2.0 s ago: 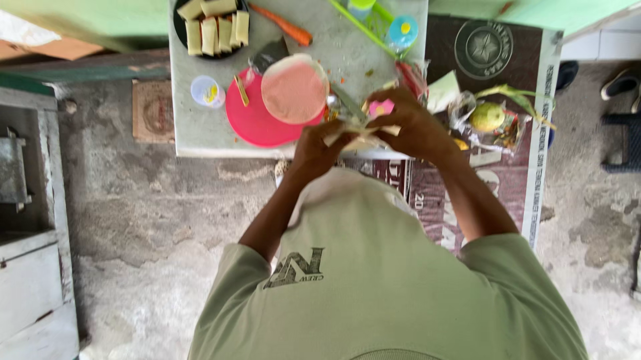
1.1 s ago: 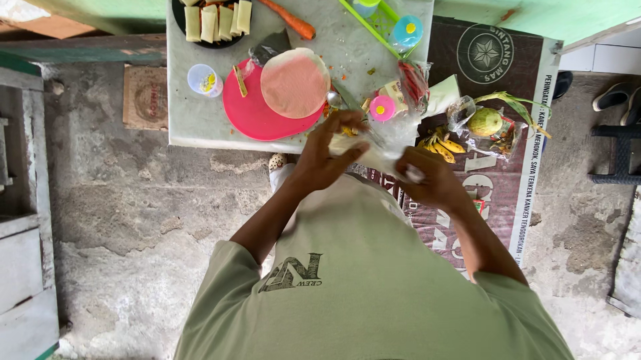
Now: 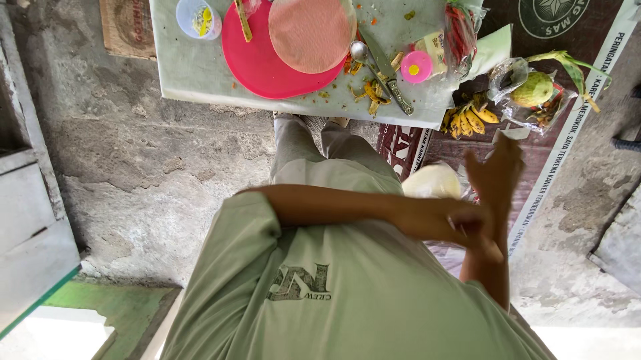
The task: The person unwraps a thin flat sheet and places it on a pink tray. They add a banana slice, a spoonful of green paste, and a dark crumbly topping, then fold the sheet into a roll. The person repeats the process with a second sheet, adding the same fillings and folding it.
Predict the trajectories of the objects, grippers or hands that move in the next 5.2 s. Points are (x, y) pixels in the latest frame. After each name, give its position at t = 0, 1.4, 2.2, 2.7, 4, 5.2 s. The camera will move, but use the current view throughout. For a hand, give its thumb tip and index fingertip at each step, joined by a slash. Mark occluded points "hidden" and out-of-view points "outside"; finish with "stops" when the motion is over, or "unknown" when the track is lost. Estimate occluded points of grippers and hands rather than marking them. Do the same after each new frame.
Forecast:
thin round wrapper sheet: (311, 30) (325, 72) (319, 56) (319, 56) (321, 63) (298, 59)
banana slice: (243, 20) (243, 20) (249, 14) (257, 29) (315, 75) (256, 71)
metal spoon: (369, 65) (377, 62) (335, 79) (297, 66) (325, 80) (250, 69)
left hand: (468, 238)/(476, 231) (302, 81)/(299, 77) (281, 52)/(277, 28) (275, 57)/(260, 24) (292, 81)/(295, 84) (280, 73)/(288, 76)
right hand: (465, 154)/(498, 134) (392, 98)/(396, 95) (351, 118)/(352, 105) (325, 95)/(326, 84) (365, 100)/(359, 95) (327, 82)/(319, 70)

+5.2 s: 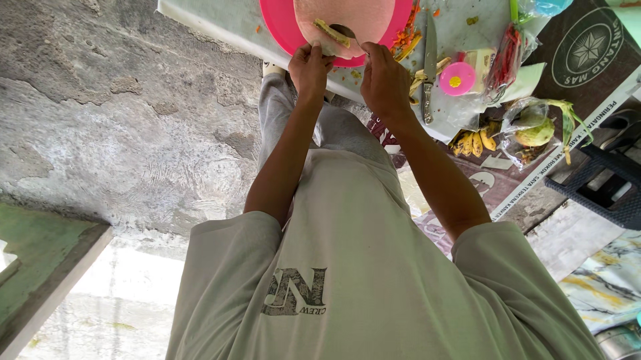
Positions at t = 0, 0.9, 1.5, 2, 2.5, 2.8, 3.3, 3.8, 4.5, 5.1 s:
thin round wrapper sheet: (344, 18) (346, 32) (354, 41) (359, 45) (352, 44) (358, 41) (351, 40) (352, 49) (362, 56) (360, 61)
banana slice: (333, 33) (332, 40) (326, 43) (329, 46) (333, 42) (329, 40) (333, 41) hidden hidden (349, 55)
metal spoon: (355, 39) (353, 46) (348, 51) (353, 63) (360, 54) (356, 54) (359, 60) (350, 54) (348, 61) (360, 84)
left hand: (318, 28)/(324, 33) (321, 33)/(331, 37) (327, 42)/(331, 39) (330, 48)/(328, 43) (331, 47)/(338, 50) (329, 45)/(341, 42) (329, 44)/(342, 46) (317, 43)/(325, 49) (319, 41)/(324, 47) (321, 47)/(326, 52)
right hand: (371, 60)/(367, 43) (365, 67)/(359, 43) (359, 57)/(350, 41) (363, 67)/(355, 54) (374, 64)/(364, 48) (371, 67)/(359, 50) (379, 72)/(365, 59) (369, 67)/(357, 49) (362, 77)/(351, 58) (379, 96)/(367, 82)

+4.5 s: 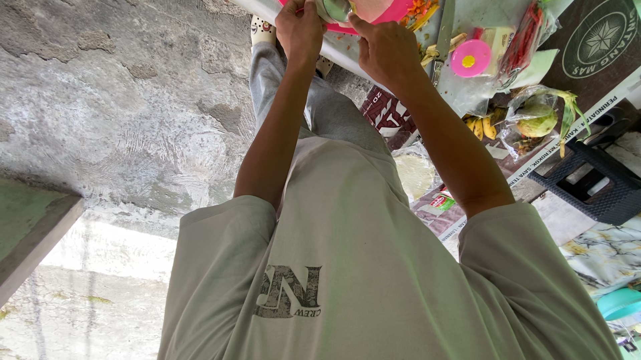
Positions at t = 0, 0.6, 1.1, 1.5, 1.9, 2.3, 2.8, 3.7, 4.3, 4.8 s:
thin round wrapper sheet: (361, 7) (358, 15) (350, 24) (359, 21) (353, 26) (362, 34) (375, 34) (369, 21) (346, 23) (358, 14)
banana slice: hidden (346, 6) (351, 11) (354, 15) (358, 20) (362, 25) (366, 31) (332, 11) (338, 11) (342, 12)
metal spoon: (345, 12) (357, 42) (378, 26) (380, 21) (354, 19) (358, 27) (357, 39) (357, 27) (367, 27) (363, 38)
left hand: outside outside/(319, 0) outside outside/(344, 4) outside outside/(341, 7) (331, 2)/(336, 17) (323, 3)/(328, 8) (340, 19)/(344, 26) (339, 20)/(341, 29)
right hand: (360, 34)/(348, 8) (377, 58)/(364, 40) (384, 51)/(388, 23) (386, 45)/(387, 14) (369, 23)/(355, 5) (374, 34)/(361, 19) (370, 57)/(368, 39) (369, 59)/(361, 27) (379, 48)/(375, 25) (376, 63)/(374, 42)

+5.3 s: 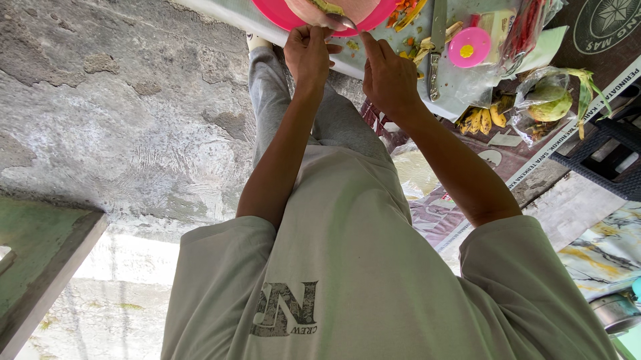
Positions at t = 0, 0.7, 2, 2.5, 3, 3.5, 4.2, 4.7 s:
banana slice: (327, 6) (333, 3) (331, 5) (333, 7) (336, 8) (339, 9) (344, 12) (338, 10)
metal spoon: (352, 26) (356, 21) (362, 21) (354, 22) (357, 21) (381, 21) (339, 21) (350, 34)
left hand: (317, 16)/(320, 25) (322, 10)/(332, 19) (322, 10)/(336, 18) (322, 10)/(337, 16) (322, 5)/(336, 8) (320, 5)/(333, 6) (313, 9)/(331, 15) (315, 11)/(332, 17)
right hand: (369, 61)/(363, 31) (375, 53)/(369, 24) (380, 48)/(373, 22) (377, 40)/(365, 22) (382, 41)/(365, 25) (399, 42)/(387, 23) (364, 41)/(347, 22) (373, 48)/(357, 35)

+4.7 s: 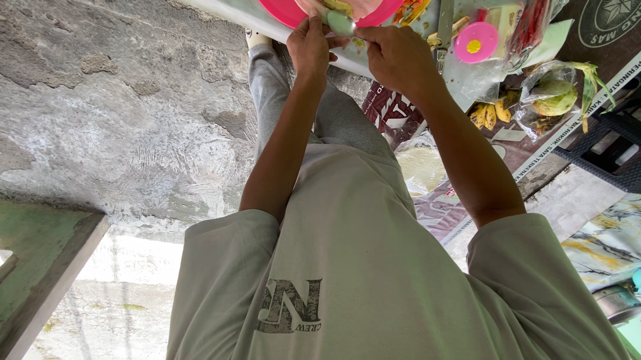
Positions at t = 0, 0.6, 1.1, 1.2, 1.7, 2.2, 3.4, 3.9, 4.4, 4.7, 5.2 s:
thin round wrapper sheet: (346, 7) (341, 2) outside outside outside outside outside stops
banana slice: (338, 5) outside outside outside outside outside (342, 7) hidden hidden hidden hidden
metal spoon: (350, 29) (377, 3) outside (377, 12) (360, 17) (361, 15) outside outside stops
left hand: (314, 6)/(331, 12) (323, 9)/(327, 18) (334, 4)/(330, 8) (339, 5)/(334, 6) (330, 7)/(325, 5) outside/(323, 6) (548, 291)/(479, 253) (461, 253)/(413, 209) (351, 84)/(361, 69) outside outside
right hand: (373, 42)/(357, 30) outside outside (376, 20)/(377, 9) (364, 48)/(365, 22) (367, 47)/(367, 25) outside outside outside (271, 3)/outside outside

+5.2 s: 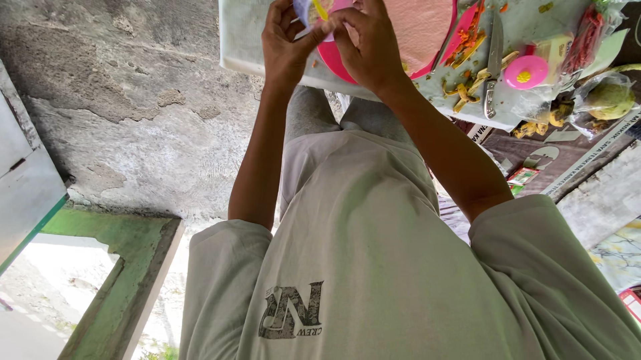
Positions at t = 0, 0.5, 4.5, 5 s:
small translucent plastic cup: (320, 14) (324, 10) outside outside
left hand: (328, 25)/outside (342, 35)/outside unknown
right hand: (330, 32)/(334, 26) (334, 23)/(340, 13) unknown

